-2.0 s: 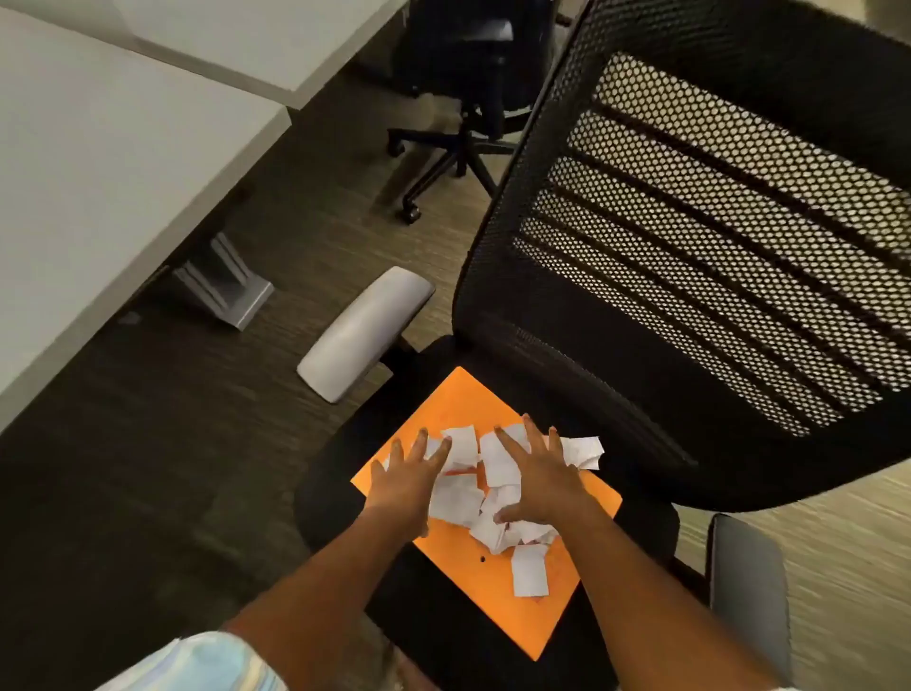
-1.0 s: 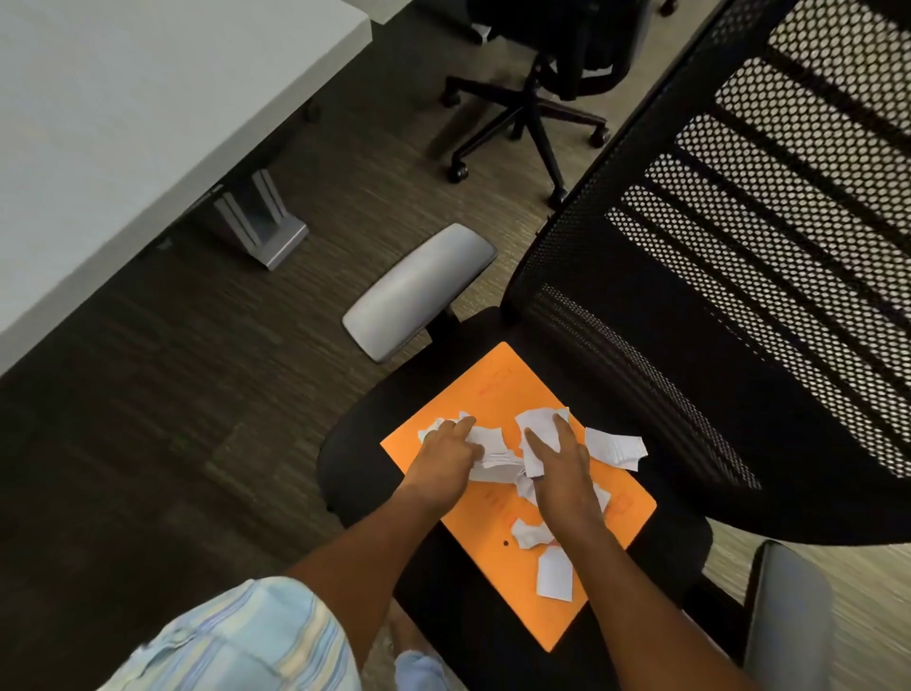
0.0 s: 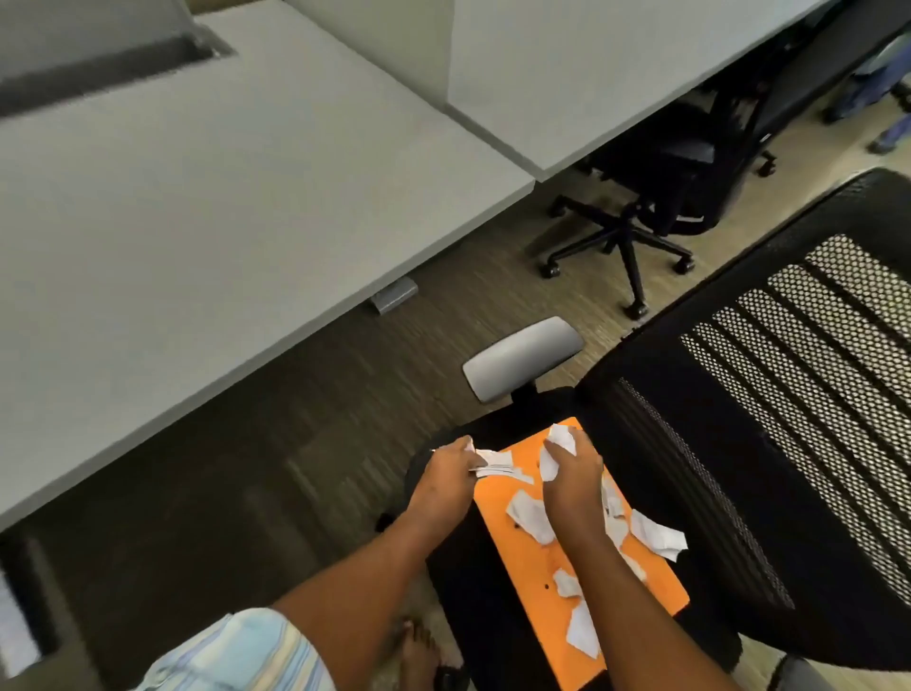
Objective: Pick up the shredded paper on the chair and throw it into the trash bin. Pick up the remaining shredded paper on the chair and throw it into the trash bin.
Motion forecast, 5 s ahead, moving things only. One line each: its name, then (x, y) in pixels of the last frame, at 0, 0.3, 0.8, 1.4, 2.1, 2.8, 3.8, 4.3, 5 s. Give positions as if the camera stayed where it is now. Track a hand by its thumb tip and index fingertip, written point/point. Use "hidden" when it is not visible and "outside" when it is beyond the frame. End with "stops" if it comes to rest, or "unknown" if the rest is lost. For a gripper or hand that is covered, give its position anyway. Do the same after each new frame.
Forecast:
bunch of white paper scraps: (495, 464) (344, 508) outside outside outside outside hidden hidden hidden
bunch of white paper scraps: (557, 447) (399, 464) outside outside outside outside hidden hidden hidden
left hand: (472, 470)/(476, 481) (322, 527)/(342, 519) outside outside outside outside outside outside (300, 599)/(280, 618)
right hand: (553, 465)/(556, 434) (400, 498)/(384, 464) outside outside outside outside outside outside (368, 570)/(399, 527)

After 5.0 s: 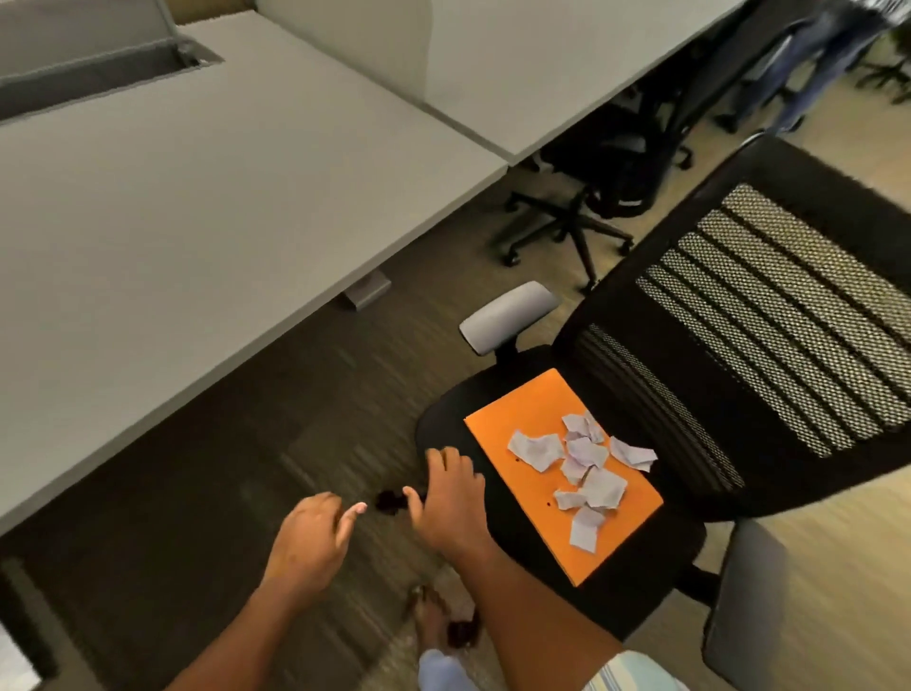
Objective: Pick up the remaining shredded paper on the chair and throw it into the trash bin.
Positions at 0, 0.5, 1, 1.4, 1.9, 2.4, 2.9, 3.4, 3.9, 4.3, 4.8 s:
white torn paper scrap: (535, 450) (535, 450) (535, 450) (535, 450) (546, 461) (537, 440) (511, 420) (416, 427) (198, 634) outside outside
bunch of white paper scraps: (584, 445) (584, 445) (584, 445) (584, 445) (587, 455) (582, 432) (568, 404) (463, 394) (258, 524) outside outside
left hand: (360, 505)/(338, 533) (527, 443)/(515, 420) (543, 473)/(554, 425) (541, 458)/(554, 418) (534, 450)/(543, 440) (521, 431)/(525, 439) (503, 408)/(504, 412) (396, 419)/(408, 422) (167, 632)/(181, 647) outside outside
right hand: (407, 487)/(427, 453) (549, 455)/(577, 424) (578, 474)/(610, 419) (576, 481)/(579, 408) (566, 456)/(559, 434) (572, 435)/(563, 425) (573, 415)/(557, 403) (466, 412)/(456, 409) (271, 543)/(244, 550) outside outside

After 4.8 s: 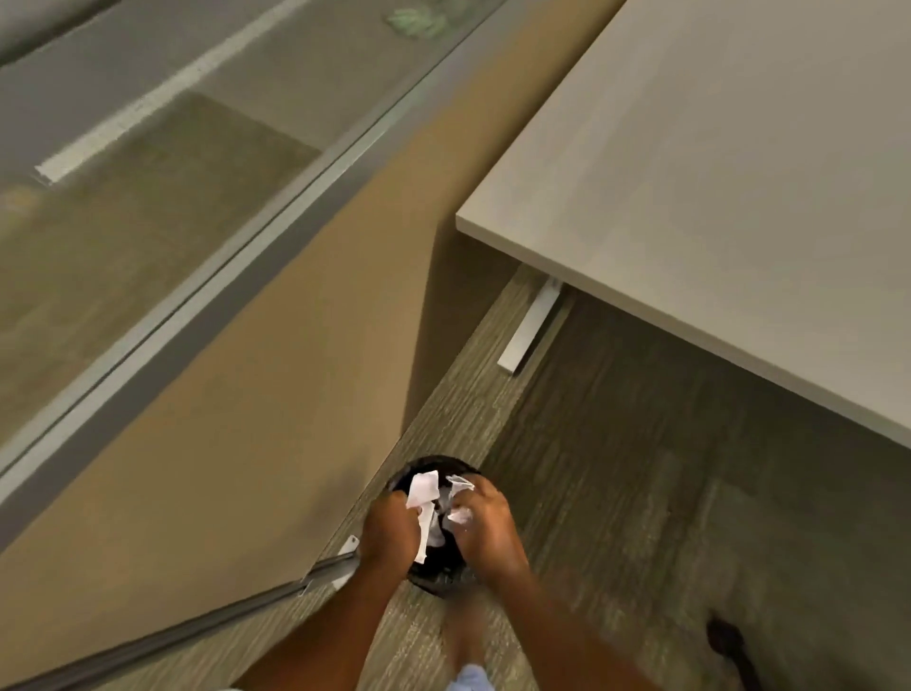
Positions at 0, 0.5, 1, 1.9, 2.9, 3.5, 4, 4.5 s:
white torn paper scrap: (423, 503) (417, 497) (414, 480) hidden hidden hidden hidden hidden
bunch of white paper scraps: (460, 499) (432, 504) (439, 486) hidden hidden hidden hidden hidden
left hand: (415, 510)/(410, 514) (409, 510)/(412, 506) (396, 505)/(400, 508) (440, 482)/(434, 501) (788, 683)/outside outside outside outside
right hand: (447, 524)/(448, 511) (413, 522)/(419, 482) (415, 532)/(421, 480) (481, 496)/(483, 492) outside outside outside outside

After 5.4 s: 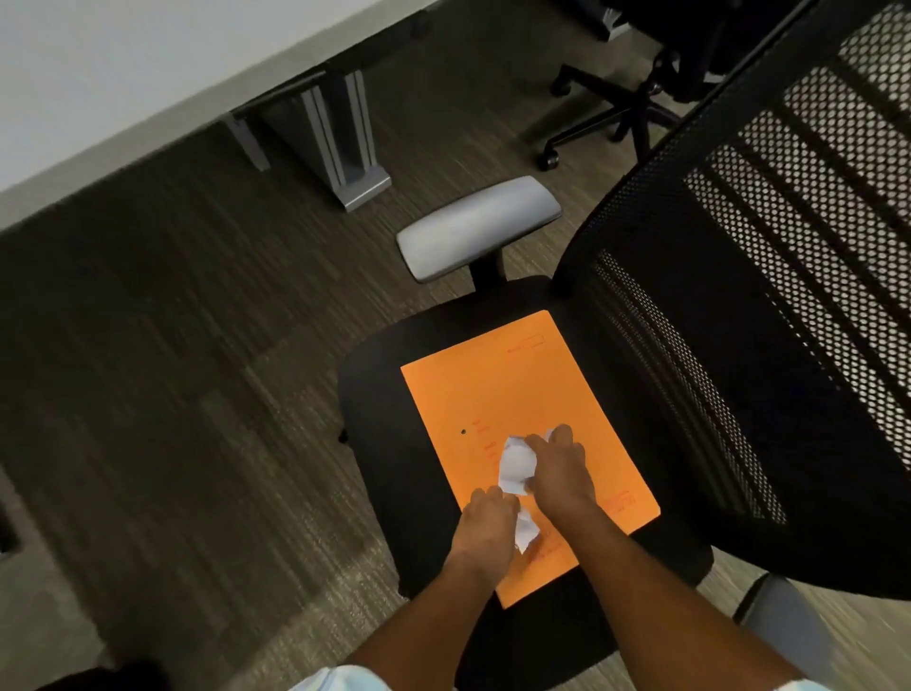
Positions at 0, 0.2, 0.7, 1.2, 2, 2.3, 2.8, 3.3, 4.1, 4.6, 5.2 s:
white square paper scrap: (525, 530) (515, 517) (412, 513) (253, 588) outside outside outside hidden hidden hidden hidden
bunch of white paper scraps: (518, 464) (519, 463) (513, 465) (364, 484) outside outside outside outside outside hidden hidden
left hand: (499, 531)/(511, 505) (492, 512)/(500, 490) (402, 524)/(406, 532) (242, 603)/(232, 585) outside outside outside outside outside outside outside
right hand: (535, 474)/(528, 438) (533, 471)/(526, 444) (539, 466)/(529, 448) (400, 504)/(387, 496) outside outside outside outside outside outside (39, 689)/(76, 673)

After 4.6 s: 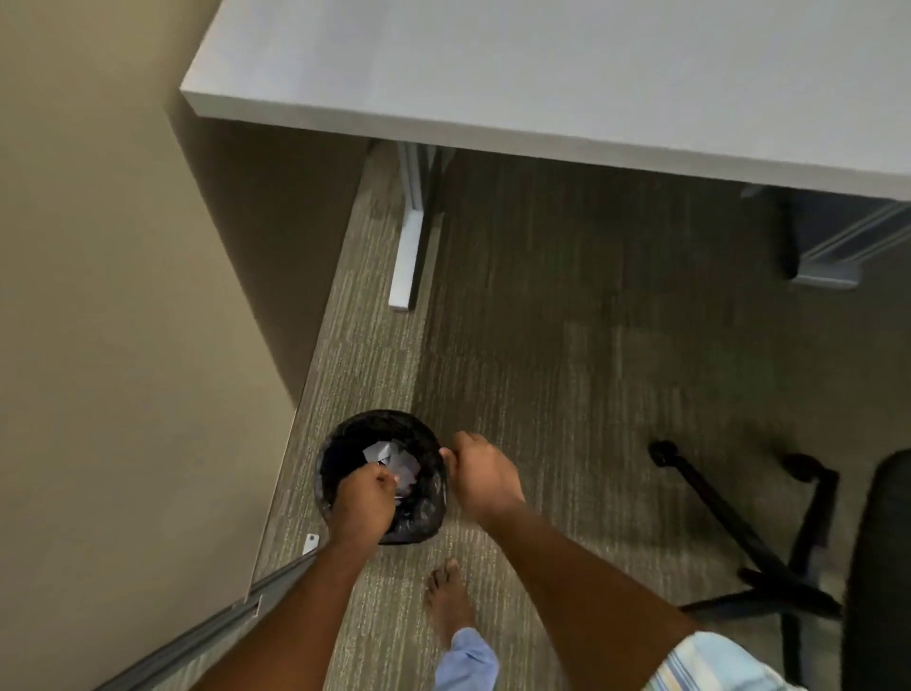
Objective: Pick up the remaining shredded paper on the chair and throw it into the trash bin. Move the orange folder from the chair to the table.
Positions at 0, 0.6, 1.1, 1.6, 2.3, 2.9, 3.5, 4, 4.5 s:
left hand: (391, 480)/(396, 491) (618, 522)/(614, 541) (879, 606)/(857, 606) outside outside outside outside outside outside
right hand: (445, 444)/(453, 452) (700, 495)/(700, 502) outside outside outside outside outside outside outside

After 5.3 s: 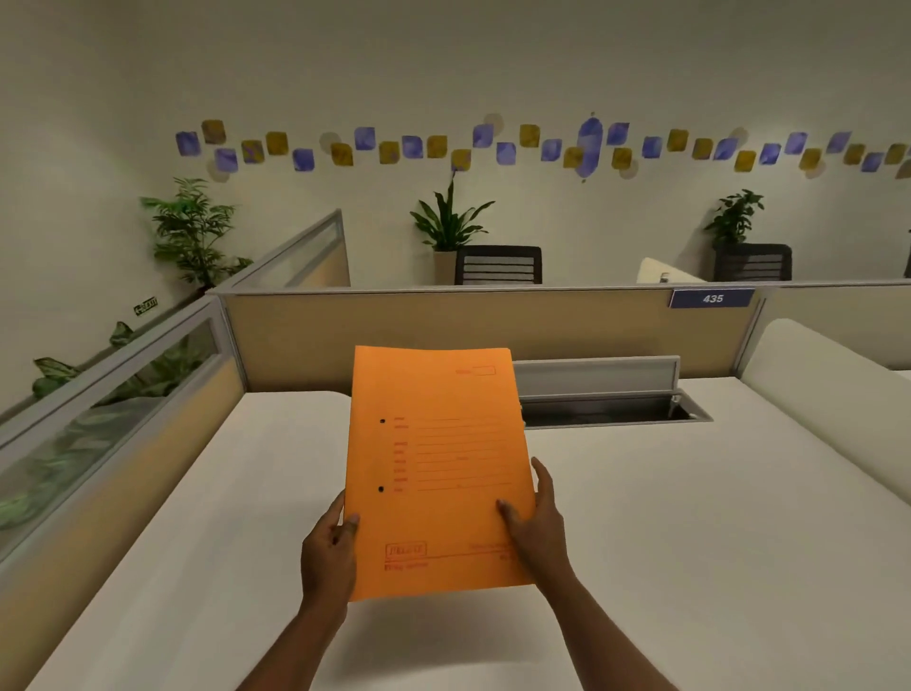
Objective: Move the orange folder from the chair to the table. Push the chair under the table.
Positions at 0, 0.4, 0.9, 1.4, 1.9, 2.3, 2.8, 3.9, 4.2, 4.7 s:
orange folder: (438, 467) (444, 437) (448, 427) stops
left hand: (351, 513)/(343, 490) (380, 484)/(374, 465) (395, 460)/(391, 444) (401, 458)/(393, 448) (420, 476)/(396, 448) (414, 478)/(402, 459) (415, 474)/(402, 456) (401, 506)/(380, 491) (387, 556)/(368, 537) outside/(328, 690)
right hand: (496, 494)/(531, 461) (493, 453)/(506, 433) (489, 435)/(500, 423) (487, 439)/(499, 429) (477, 450)/(492, 446) (474, 456)/(491, 443) (473, 454)/(492, 437) (481, 488)/(494, 475) (485, 536)/(500, 518) (479, 678)/(502, 638)

